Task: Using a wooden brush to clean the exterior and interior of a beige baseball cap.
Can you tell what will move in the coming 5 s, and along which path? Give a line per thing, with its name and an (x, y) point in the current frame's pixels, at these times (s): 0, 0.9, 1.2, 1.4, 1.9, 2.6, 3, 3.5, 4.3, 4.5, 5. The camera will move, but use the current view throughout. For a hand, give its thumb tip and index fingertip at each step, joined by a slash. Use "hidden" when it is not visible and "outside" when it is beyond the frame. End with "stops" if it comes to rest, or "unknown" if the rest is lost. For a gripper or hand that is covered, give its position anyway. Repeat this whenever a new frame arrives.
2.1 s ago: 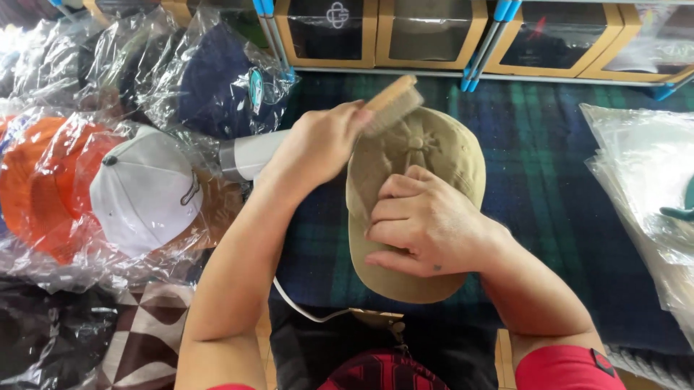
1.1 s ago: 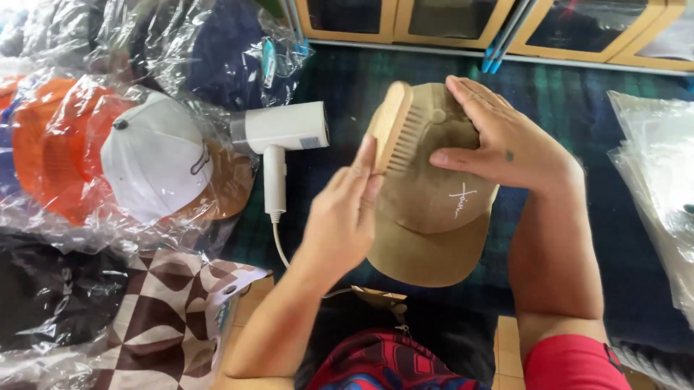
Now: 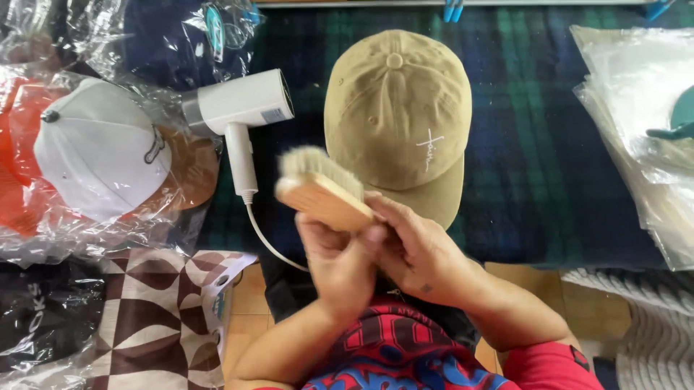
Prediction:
beige baseball cap: (398, 125) (397, 127) (395, 126) (397, 125) (396, 50) outside (424, 31) (404, 146) (385, 109) (399, 140) (401, 138)
wooden brush: (323, 195) (518, 124) (495, 124) (506, 136) (506, 136) (506, 136) (506, 136) (471, 112) (368, 70) (382, 117) (421, 57)
left hand: (384, 231)/(336, 212) (333, 196)/(335, 194) (319, 168)/(314, 143) (326, 148)/(319, 125) (343, 56)/(321, 30) (354, 10)/outside (353, 50)/(353, 8) (349, 147)/(350, 149) (355, 141)/(338, 108) (366, 173)/(366, 155) (373, 178)/(375, 165)
right hand: (371, 246)/(369, 188) (533, 166)/(540, 150) (504, 157)/(509, 145) (484, 133)/(467, 101) (467, 46)/(449, 23) outside (527, 19)/(537, 23) (471, 94)/(467, 95) (410, 100)/(396, 52) (405, 138)/(396, 109) (430, 91)/(444, 66)

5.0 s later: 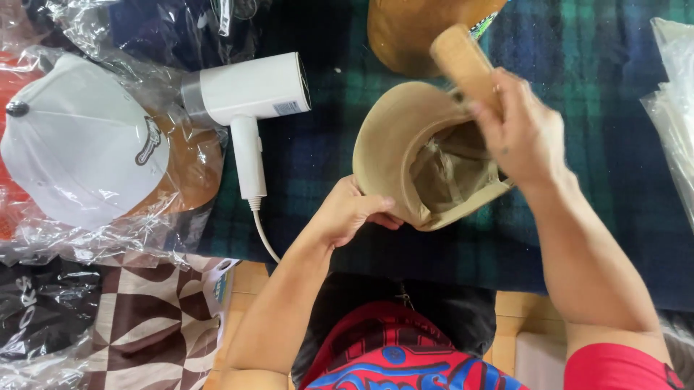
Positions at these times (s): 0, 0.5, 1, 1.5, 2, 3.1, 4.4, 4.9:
beige baseball cap: (430, 157) (429, 155) (422, 151) (437, 130) (444, 131) (441, 136) (434, 143) (435, 144)
wooden brush: (468, 67) (422, 108) (417, 116) (380, 173) (372, 180) (390, 149) (419, 110) (417, 119)
left hand: (395, 202)/(398, 186) (379, 186)/(366, 154) (378, 199)/(363, 145) (383, 197)/(380, 158) (385, 202)/(374, 145) (383, 201)/(373, 149) (386, 197)/(372, 145) (367, 146)/(369, 123)
right hand: (472, 105)/(494, 78) (438, 140)/(455, 109) (431, 148)/(449, 126) (397, 189)/(421, 172) (388, 198)/(415, 181) (404, 167)/(436, 156) (429, 142)/(458, 137) (434, 145)/(456, 129)

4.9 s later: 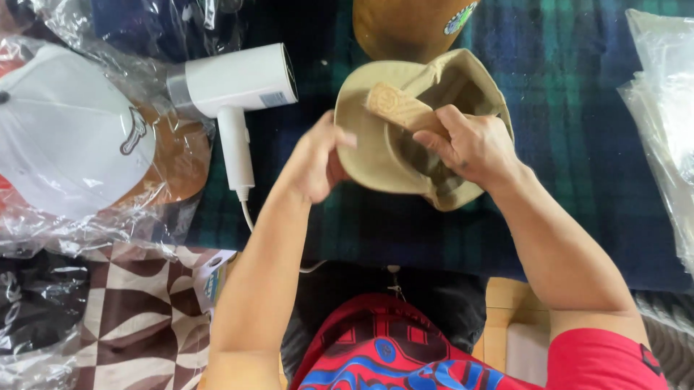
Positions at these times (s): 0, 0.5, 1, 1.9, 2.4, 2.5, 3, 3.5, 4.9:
beige baseball cap: (421, 135) (418, 128) (418, 130) (423, 129) (422, 133) (420, 134) (413, 117) (407, 174) (407, 180)
wooden brush: (403, 110) (389, 201) (386, 194) (391, 140) (391, 192) (397, 224) (422, 175) (394, 205) (454, 136)
left hand: (354, 137)/(357, 115) (360, 85)/(379, 89) (355, 86)/(375, 90) (359, 90)/(384, 95) (355, 88)/(378, 93) (355, 89)/(380, 91) (341, 91)/(353, 87) (361, 228)/(336, 196) (355, 237)/(356, 210)
right hand: (421, 136)/(442, 121) (406, 215)/(444, 200) (414, 210)/(441, 201) (410, 164)/(446, 163) (411, 210)/(453, 194) (417, 237)/(455, 217) (440, 199)/(454, 191) (423, 243)/(414, 214) (478, 161)/(481, 144)

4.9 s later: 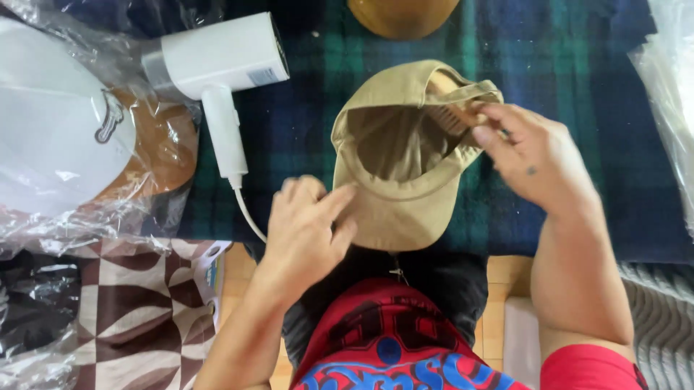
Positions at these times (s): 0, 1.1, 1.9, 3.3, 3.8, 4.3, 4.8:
beige baseball cap: (407, 154) (416, 141) (417, 153) (417, 153) (409, 150) (408, 145) (405, 141)
wooden brush: (453, 105) (441, 113) (439, 136) (466, 99) (467, 138) (439, 150) (472, 146)
left hand: (353, 218)/(353, 189) (352, 103)/(388, 69) (387, 195)/(331, 138) (380, 192)/(373, 196) (387, 123)/(370, 83) (360, 116)/(381, 73) (351, 108)/(372, 70)
right hand: (480, 130)/(482, 112) (468, 153)/(462, 126) (473, 175)/(467, 148) (500, 138)/(495, 113) (500, 167)/(486, 147) (472, 186)/(464, 164) (505, 179)/(496, 153)

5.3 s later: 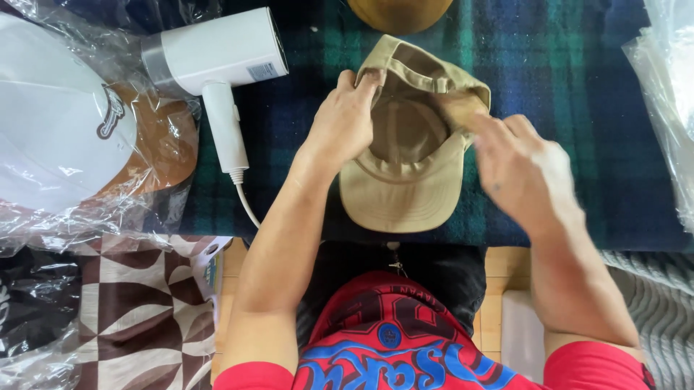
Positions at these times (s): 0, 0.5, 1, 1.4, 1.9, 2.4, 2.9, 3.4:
beige baseball cap: (410, 138) (409, 132) (407, 138) (413, 139) (414, 141) (392, 132) (384, 167) (394, 135)
wooden brush: (464, 112) (411, 156) (448, 124) (412, 134) (472, 123) (473, 117) (415, 151) (461, 122)
left hand: (357, 111)/(379, 77) (354, 100)/(367, 56) (354, 100)/(373, 61) (372, 106)/(384, 72) (395, 213)/(343, 165) (326, 126)/(293, 69) (319, 177)/(289, 92) (350, 172)/(314, 134)
right hand: (481, 138)/(474, 115) (447, 186)/(433, 169) (475, 159)/(463, 139) (444, 173)/(430, 157) (493, 153)/(490, 131) (501, 146)/(499, 128) (444, 182)/(427, 165) (476, 157)/(483, 134)

